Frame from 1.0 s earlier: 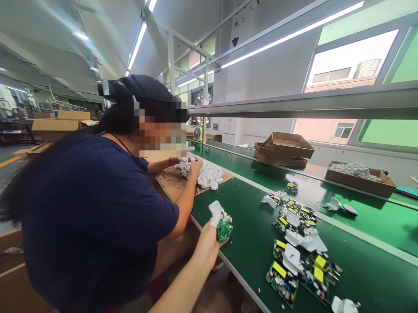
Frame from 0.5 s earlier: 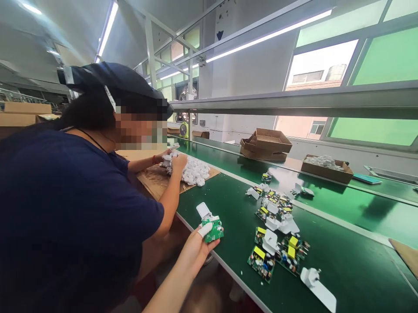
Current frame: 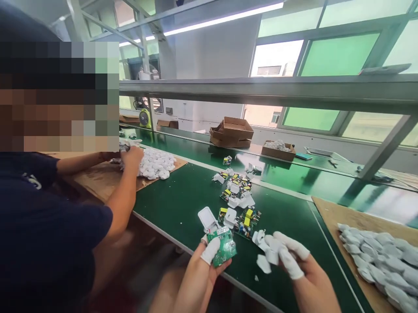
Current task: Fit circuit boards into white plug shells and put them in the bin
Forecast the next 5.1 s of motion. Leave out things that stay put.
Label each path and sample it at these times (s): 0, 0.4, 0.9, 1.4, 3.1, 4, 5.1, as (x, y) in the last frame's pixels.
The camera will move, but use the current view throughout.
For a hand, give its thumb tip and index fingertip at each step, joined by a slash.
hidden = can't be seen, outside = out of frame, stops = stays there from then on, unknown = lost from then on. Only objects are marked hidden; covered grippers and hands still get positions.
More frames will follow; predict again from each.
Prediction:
green circuit board with white plug cover: (222, 246) (239, 261) (230, 252) (228, 266) (221, 269) (223, 276) (230, 276)
white putty lump: hidden (241, 256) (246, 260) (230, 264) (227, 279) (229, 291) (234, 288)
white putty lump: hidden (253, 243) (261, 247) (296, 268) (308, 274) stops
left hand: (214, 237)/(215, 229) (225, 242)/(231, 235) (236, 253)/(234, 240) (241, 258)/(232, 247) unknown

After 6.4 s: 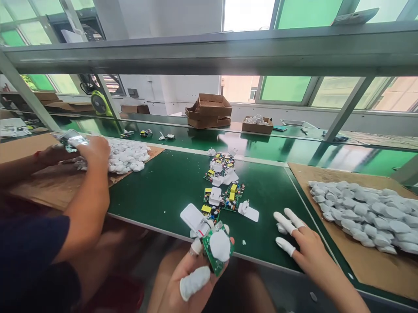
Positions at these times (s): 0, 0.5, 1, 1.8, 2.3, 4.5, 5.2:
green circuit board with white plug cover: (217, 248) (236, 275) (223, 254) (228, 259) (236, 260) hidden (240, 265)
white putty lump: (283, 227) (296, 227) (288, 240) (273, 231) hidden hidden hidden
left hand: (201, 267)/(211, 241) (175, 227)/(208, 247) (221, 264)/(211, 230) (222, 235)/(228, 232) (187, 209)/(201, 211) unknown
right hand: (284, 236)/(277, 220) (303, 224)/(292, 217) (292, 232)/(274, 226) (272, 222)/(268, 217) unknown

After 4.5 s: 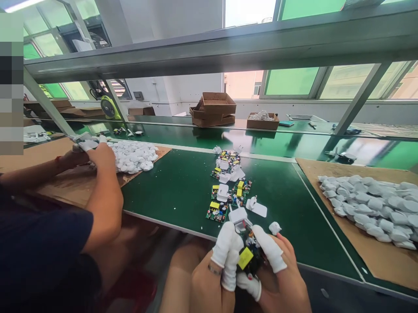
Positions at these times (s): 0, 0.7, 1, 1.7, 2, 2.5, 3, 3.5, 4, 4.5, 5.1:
green circuit board with white plug cover: (248, 253) (249, 255) (247, 257) (228, 206) (215, 181) (237, 142) (207, 134) stops
green circuit board with white plug cover: (217, 211) (217, 211) (217, 211) (217, 211) (218, 212) (219, 213) (201, 205) (233, 237) (244, 243) (242, 247) (240, 243)
white putty lump: hidden hidden hidden (234, 216) (234, 205) hidden hidden hidden hidden hidden hidden
small white putty lump: (275, 228) (275, 228) (275, 228) (275, 228) (275, 228) (275, 228) (276, 225) (243, 234) (244, 245) (246, 252) (247, 247)
right hand: (249, 265)/(258, 231) (245, 267)/(252, 233) (247, 257)/(247, 230) (245, 225)/(239, 204) (241, 209)/(234, 188) (254, 151)/(259, 147) (278, 230)/(274, 229) (250, 241)/(242, 220) (247, 257)/(248, 218) (248, 250)/(251, 213) (251, 230)/(238, 214)

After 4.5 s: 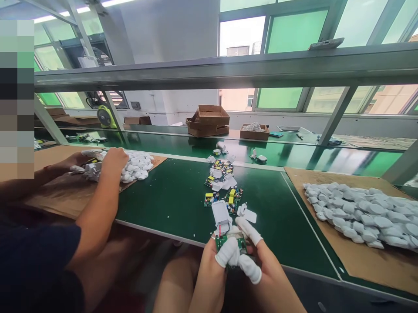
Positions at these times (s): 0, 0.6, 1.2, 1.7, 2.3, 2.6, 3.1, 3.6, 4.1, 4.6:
green circuit board with white plug cover: (231, 250) (229, 246) (224, 249) (224, 252) (226, 249) (216, 245) (227, 253) (239, 262) (239, 258) (245, 253)
small white putty lump: (234, 254) (235, 249) (226, 251) (227, 252) (228, 249) (218, 246) hidden hidden hidden hidden
white putty lump: hidden hidden hidden hidden hidden hidden hidden hidden (372, 202) (248, 259)
left hand: (238, 238)/(234, 226) (246, 254)/(236, 232) (238, 252)/(229, 232) (227, 243)/(230, 234) (226, 229)/(227, 224) (217, 227)/(218, 221) unknown
right hand: (236, 253)/(241, 219) (239, 234)/(228, 220) (228, 242)/(224, 222) (230, 242)/(225, 220) (251, 241)/(237, 227) (304, 239)/(290, 224) (367, 218)/(361, 219) (363, 200)/(356, 204) (377, 212)/(364, 205) (254, 274)/(248, 261)

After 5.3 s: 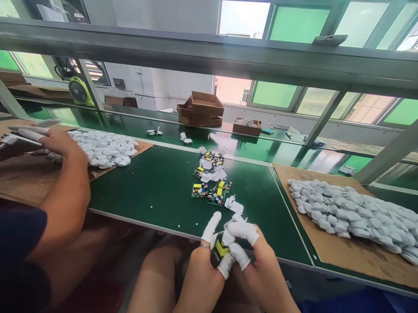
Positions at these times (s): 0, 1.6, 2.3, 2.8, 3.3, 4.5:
green circuit board with white plug cover: (224, 248) (234, 246) (213, 219) (195, 167) (233, 141) (215, 138)
green circuit board with white plug cover: (220, 192) (220, 192) (220, 192) (220, 192) (220, 192) (215, 225)
white putty lump: (228, 237) (221, 238) (208, 222) (209, 203) hidden hidden
left hand: (77, 133)/(125, 135) (82, 120)/(95, 119) (130, 152)/(157, 170) (197, 205)/(199, 198) unknown
right hand: (236, 245)/(227, 228) (232, 258)/(238, 228) (224, 237)/(222, 212) (221, 213)/(219, 185) (237, 151)/(242, 146) unknown

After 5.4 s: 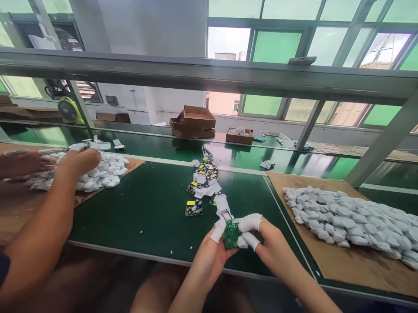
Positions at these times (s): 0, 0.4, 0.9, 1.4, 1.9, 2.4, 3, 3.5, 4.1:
green circuit board with white plug cover: (232, 234) (235, 236) (232, 234) (232, 237) (235, 237) (232, 239) (230, 253) (226, 253) (222, 250)
white putty lump: (243, 242) (244, 242) (241, 239) (240, 231) (235, 237) (232, 242) (237, 256) (228, 254) (224, 251)
left hand: (225, 219)/(232, 218) (236, 226)/(238, 219) (245, 232)/(237, 222) (227, 221)/(234, 220) (241, 230)/(237, 224) (238, 232)/(233, 221) (238, 261)/(230, 234) (225, 240)/(225, 231) (230, 251)/(221, 231)
right hand: (248, 235)/(239, 234) (250, 225)/(244, 212) (247, 243)/(240, 222) (244, 236)/(239, 224) (244, 244)/(242, 217) (240, 239)/(233, 223) (241, 241)/(232, 232) (228, 258)/(224, 232) (256, 242)/(244, 225)

